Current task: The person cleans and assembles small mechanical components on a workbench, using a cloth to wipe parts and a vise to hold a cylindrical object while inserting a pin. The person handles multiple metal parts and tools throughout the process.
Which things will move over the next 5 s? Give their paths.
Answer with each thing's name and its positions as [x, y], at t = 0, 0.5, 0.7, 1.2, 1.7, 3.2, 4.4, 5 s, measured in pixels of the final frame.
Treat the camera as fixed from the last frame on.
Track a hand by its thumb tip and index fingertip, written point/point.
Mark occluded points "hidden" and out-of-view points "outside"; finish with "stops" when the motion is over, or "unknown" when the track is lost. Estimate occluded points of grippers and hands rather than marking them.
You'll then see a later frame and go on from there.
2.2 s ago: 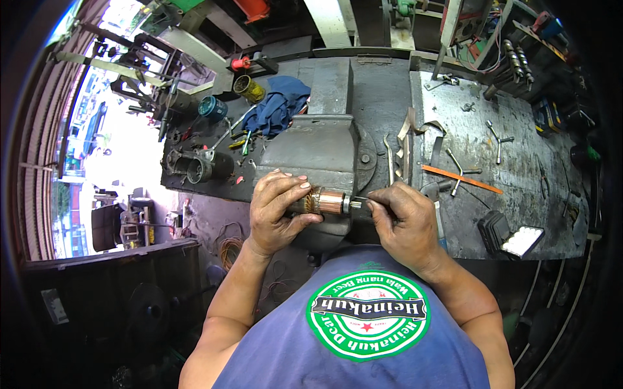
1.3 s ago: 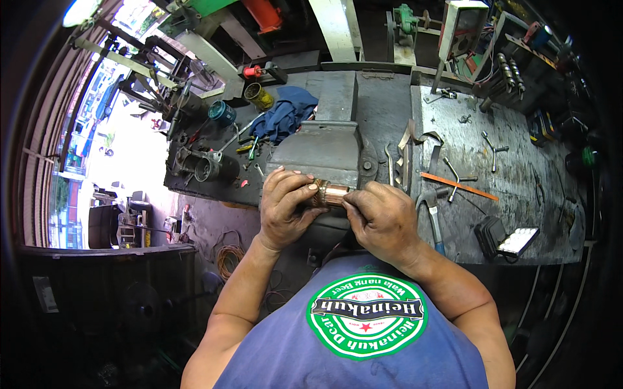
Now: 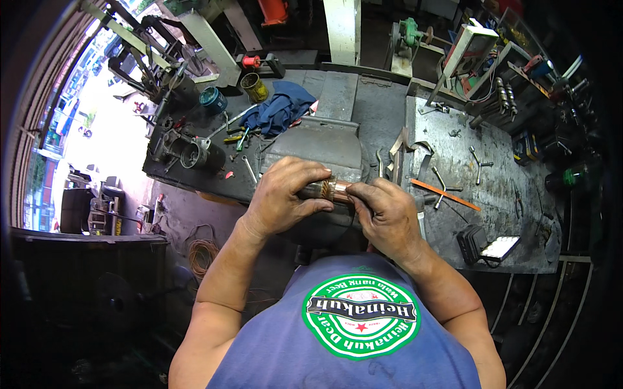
orange hacksaw blade: [446, 194] [446, 194] [446, 194] [446, 194] [446, 194] [444, 195] [476, 127] [418, 206]
left hand: [329, 210]/[327, 172] [328, 209]/[329, 171] [329, 208]/[330, 172] [330, 209]/[329, 172] [329, 210]/[328, 172] [316, 206]/[316, 170] [330, 202]/[330, 168] [326, 204]/[325, 169]
right hand: [352, 200]/[348, 187] [351, 200]/[346, 187] [350, 207]/[347, 194] [360, 195]/[359, 187] [362, 197]/[363, 191] [431, 189]/[434, 187] [468, 146]/[473, 130] [384, 206]/[383, 196]

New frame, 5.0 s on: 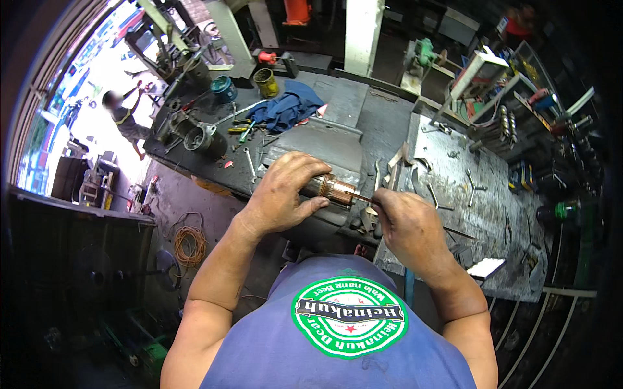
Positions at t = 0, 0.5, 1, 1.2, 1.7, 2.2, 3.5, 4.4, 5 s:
orange hacksaw blade: [411, 215] [429, 221] hidden hidden hidden [433, 216] stops
left hand: [322, 203]/[326, 168] [323, 203]/[327, 168] [326, 204]/[331, 170] [327, 204]/[333, 170] [320, 206]/[328, 173] [319, 205]/[324, 176] [316, 203]/[318, 178] stops
right hand: [378, 211]/[378, 200] [375, 214]/[376, 210] [374, 216]/[373, 211] [374, 212]/[371, 207] [381, 216]/[383, 214] [372, 216]/[372, 209] [370, 217]/[369, 209] [363, 225]/[368, 216] [372, 215]/[376, 211]

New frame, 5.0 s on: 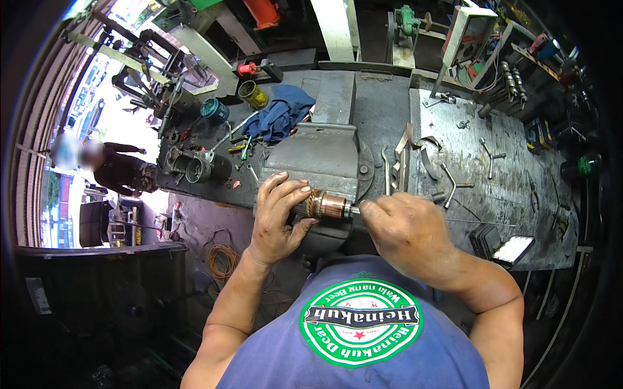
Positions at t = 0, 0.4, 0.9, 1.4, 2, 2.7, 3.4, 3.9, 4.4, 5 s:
motor armature with copper commutator: [311, 203] [311, 201] [311, 200] [310, 202] [310, 201] [306, 200] [312, 197] [229, 191] [235, 257] [261, 297]
orange hacksaw blade: [436, 216] [428, 211] [428, 212] [438, 215] [439, 209] [426, 212] [434, 189] [437, 180] stops
left hand: [314, 219]/[309, 190] [318, 217]/[307, 194] [318, 216]/[308, 192] [315, 216]/[306, 195] [311, 219]/[306, 181] [309, 216]/[307, 184] [316, 214]/[314, 177] [205, 193]/[225, 169] [218, 248]/[242, 230] [248, 292]/[267, 282]
right hand: [375, 223]/[377, 219] [365, 223]/[365, 216] [361, 225]/[361, 218] [369, 224]/[369, 217] [370, 216]/[372, 212] [364, 226]/[364, 219] [414, 182]/[407, 169] [379, 198]/[378, 181] [254, 286]/[259, 275] [270, 315]/[263, 291]

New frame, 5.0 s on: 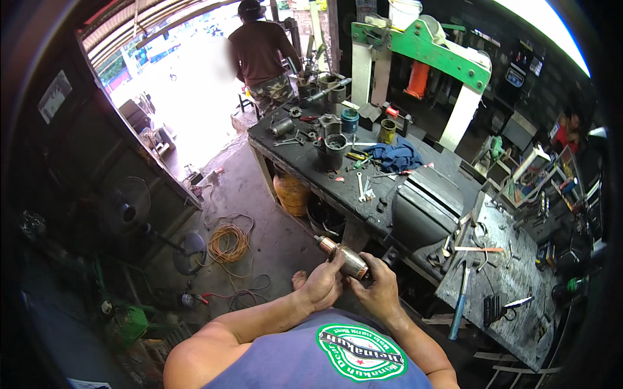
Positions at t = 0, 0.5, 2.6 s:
motor armature with copper commutator: [347, 260] [252, 237] [244, 141]
left hand: [336, 250]/[353, 253] [257, 251]/[252, 222] [242, 143]/[240, 145]
right hand: [349, 278]/[362, 252] [245, 244]/[249, 231] [395, 99]/[400, 101]

